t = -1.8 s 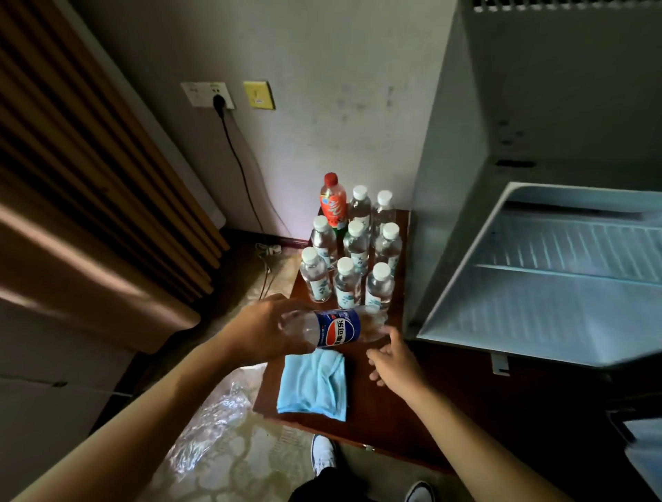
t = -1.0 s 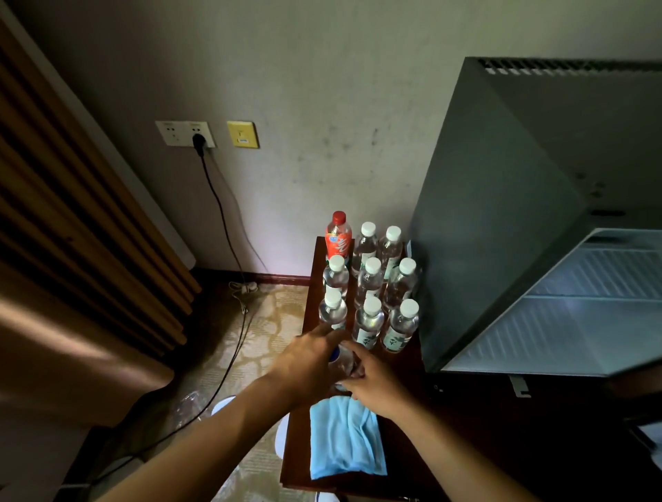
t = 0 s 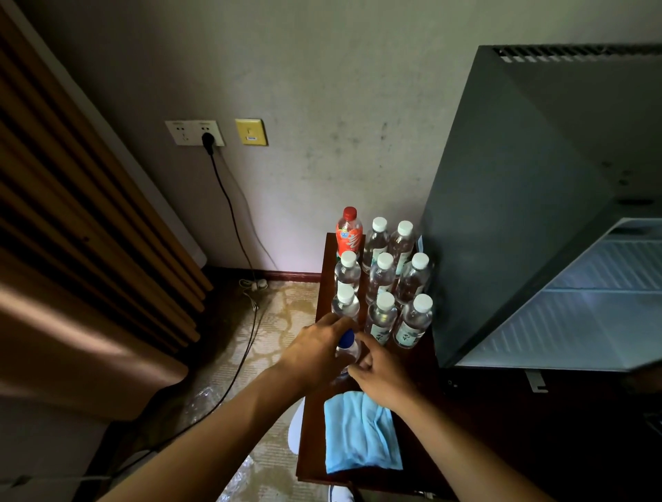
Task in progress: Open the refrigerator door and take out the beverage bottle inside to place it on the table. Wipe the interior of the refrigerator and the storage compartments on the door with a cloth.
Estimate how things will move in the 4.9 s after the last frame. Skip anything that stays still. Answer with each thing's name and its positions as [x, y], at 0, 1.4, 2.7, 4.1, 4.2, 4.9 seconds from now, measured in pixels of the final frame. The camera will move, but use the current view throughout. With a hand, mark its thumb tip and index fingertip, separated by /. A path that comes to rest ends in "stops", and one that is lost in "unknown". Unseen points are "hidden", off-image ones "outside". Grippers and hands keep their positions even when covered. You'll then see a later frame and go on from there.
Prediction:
Pepsi bottle with blue cap: [349, 352] [340, 352] [334, 356] stops
light blue cloth: [361, 433] [361, 433] [360, 430] [474, 388] [493, 382] [590, 305]
left hand: [356, 349]/[357, 320] [347, 348]/[343, 315] [328, 413]/[316, 386] [458, 373]/[445, 365] [470, 357]/[458, 353] [554, 274]/[540, 263]
right hand: [343, 365]/[346, 328] [356, 366]/[357, 338] [373, 392]/[375, 374] [489, 359]/[486, 360] [516, 346]/[507, 349] [587, 276]/[561, 282]

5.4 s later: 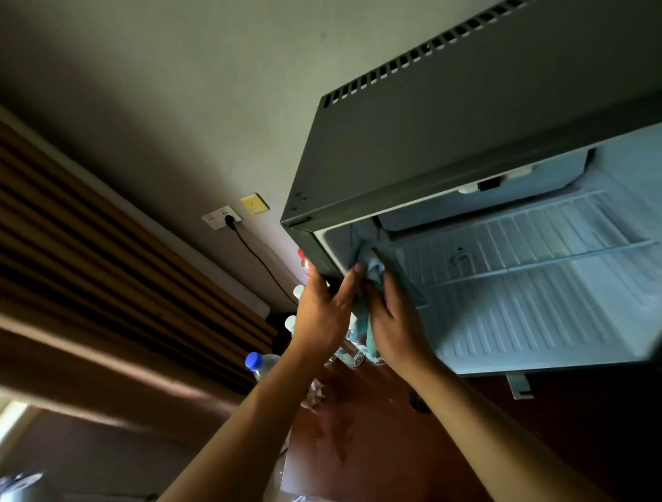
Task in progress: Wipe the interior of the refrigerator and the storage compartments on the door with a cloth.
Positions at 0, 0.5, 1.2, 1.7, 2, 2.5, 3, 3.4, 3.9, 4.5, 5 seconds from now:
light blue cloth: [370, 279] [378, 292] [372, 255] [375, 277] [374, 252] [372, 252] [382, 255] [376, 246] [393, 256] [392, 258] [377, 259]
left hand: [359, 265]/[354, 268] [355, 266]/[346, 272] [359, 272]/[350, 275] [359, 269]/[348, 275] [356, 273]/[344, 276] [359, 273]/[345, 273] [361, 258]/[357, 268] [352, 262]/[350, 284] [359, 260]/[361, 270] [356, 259]/[358, 273] [356, 274]/[361, 289]
right hand: [363, 281]/[369, 248] [372, 282]/[359, 279] [368, 253]/[369, 225] [366, 270]/[366, 243] [370, 243]/[365, 225] [370, 239]/[365, 223] [363, 258]/[363, 230] [365, 230]/[360, 216] [361, 266]/[361, 235] [365, 264]/[364, 234] [368, 254]/[363, 222]

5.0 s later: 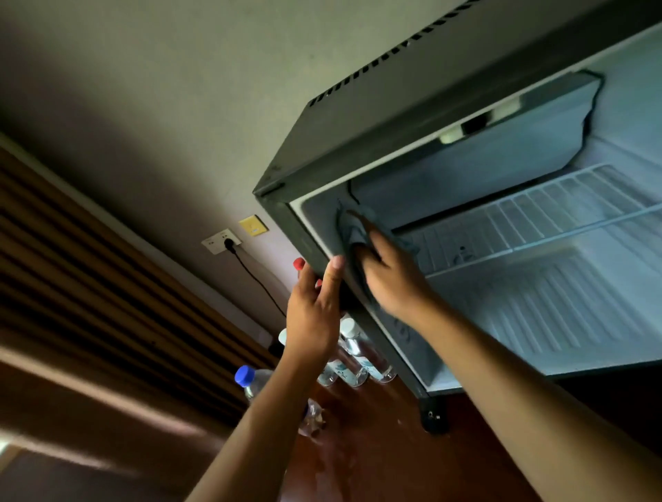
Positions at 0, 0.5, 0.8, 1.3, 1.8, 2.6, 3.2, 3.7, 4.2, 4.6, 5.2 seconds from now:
light blue cloth: [362, 238] [358, 254] [352, 222] [351, 244] [345, 210] [338, 189] [332, 185] [350, 230] [345, 206] [344, 216] [338, 241]
left hand: [341, 256]/[348, 275] [340, 264]/[353, 270] [336, 270]/[352, 267] [339, 276]/[350, 247] [339, 287]/[346, 250] [335, 278]/[347, 247] [330, 284]/[346, 253] [331, 277]/[350, 282] [329, 274]/[342, 285] [331, 272]/[347, 289] [342, 285]/[353, 282]
right hand: [356, 243]/[349, 210] [354, 264]/[343, 229] [347, 224]/[340, 199] [350, 252]/[338, 220] [337, 215]/[325, 190] [326, 191]/[320, 179] [322, 192]/[316, 183] [345, 249]/[334, 215] [340, 220]/[340, 185] [336, 225]/[335, 192] [331, 252]/[337, 216]

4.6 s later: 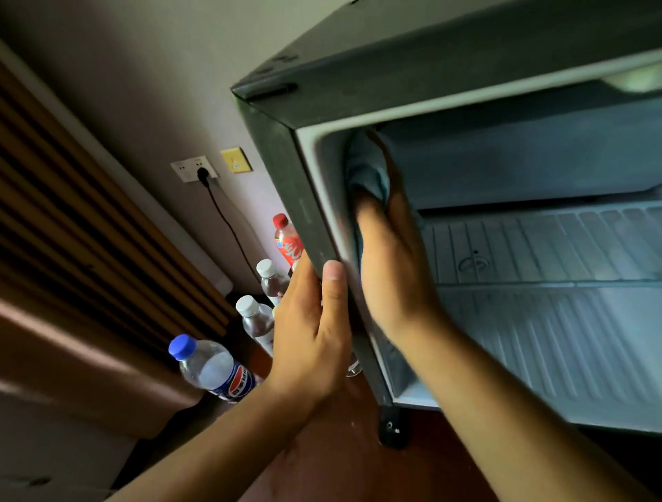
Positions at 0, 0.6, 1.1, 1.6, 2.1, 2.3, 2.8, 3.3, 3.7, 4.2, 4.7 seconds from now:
light blue cloth: [369, 178] [357, 214] [376, 197] [430, 243] [430, 227] [430, 229] [433, 243] [427, 227] [448, 257] [446, 220] [479, 257]
left hand: [333, 257]/[347, 283] [339, 272]/[355, 273] [340, 265]/[362, 293] [381, 285]/[369, 259] [379, 296]/[373, 267] [378, 297]/[373, 278] [383, 285]/[376, 265] [378, 302]/[370, 279] [388, 305]/[375, 279] [383, 307]/[373, 285] [385, 310]/[372, 288]
right hand: [358, 188]/[364, 139] [344, 230]/[362, 174] [374, 211]/[383, 160] [415, 284]/[398, 246] [405, 264]/[405, 225] [399, 268]/[400, 231] [404, 285]/[394, 247] [402, 264]/[397, 223] [434, 317]/[420, 284] [409, 274]/[407, 231] [466, 321]/[443, 274]

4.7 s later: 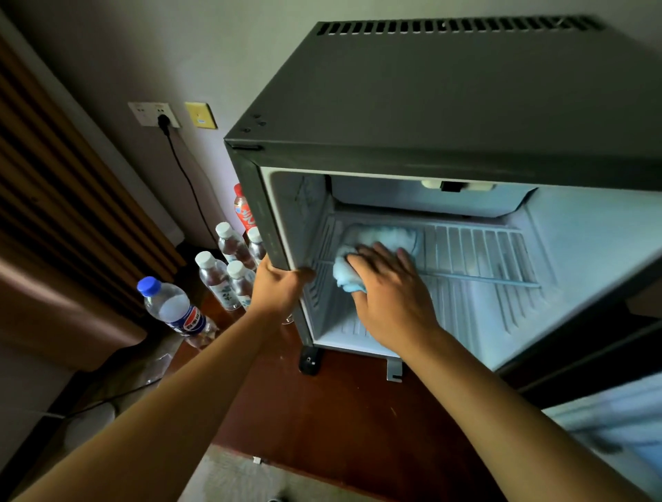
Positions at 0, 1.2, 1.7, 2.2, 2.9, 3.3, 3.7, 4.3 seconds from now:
light blue cloth: [374, 248] [410, 250] [408, 226] [415, 252] [416, 237] [428, 253] [430, 226] [434, 254]
left hand: [312, 276]/[305, 259] [325, 332]/[334, 310] [370, 260]/[360, 234] [369, 267]/[362, 234] [368, 264]/[361, 233] [379, 255]/[379, 225] [379, 252]/[382, 229] [383, 250]/[385, 230]
right hand: [358, 288]/[351, 256] [396, 289]/[395, 263] [378, 246]/[376, 216] [398, 291]/[389, 257] [400, 266]/[395, 235] [405, 287]/[402, 254] [400, 251]/[399, 220] [410, 288]/[405, 250]

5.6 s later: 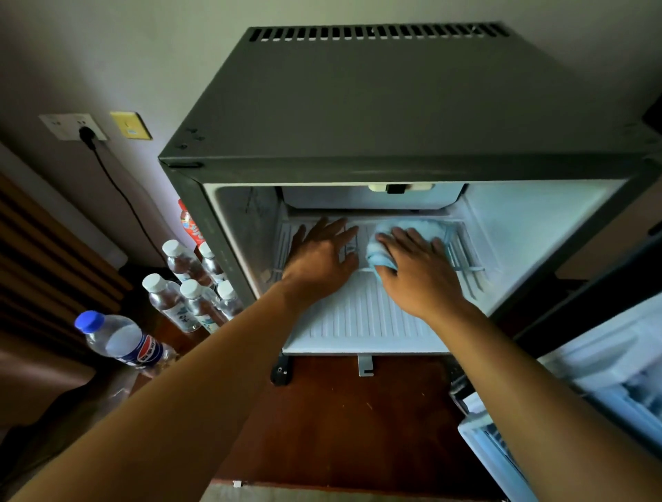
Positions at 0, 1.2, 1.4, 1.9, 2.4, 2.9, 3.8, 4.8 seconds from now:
light blue cloth: [408, 238] [406, 227] [406, 232] [413, 248] [415, 232] [431, 245] [438, 252] [437, 245]
left hand: [355, 251]/[355, 220] [356, 253]/[362, 231] stops
right hand: [379, 261]/[379, 237] [379, 253]/[379, 221] [381, 256]/[382, 226] [395, 277]/[394, 249] [394, 257]/[399, 228] [404, 267]/[413, 245] [411, 284]/[416, 253] [408, 271]/[418, 247]

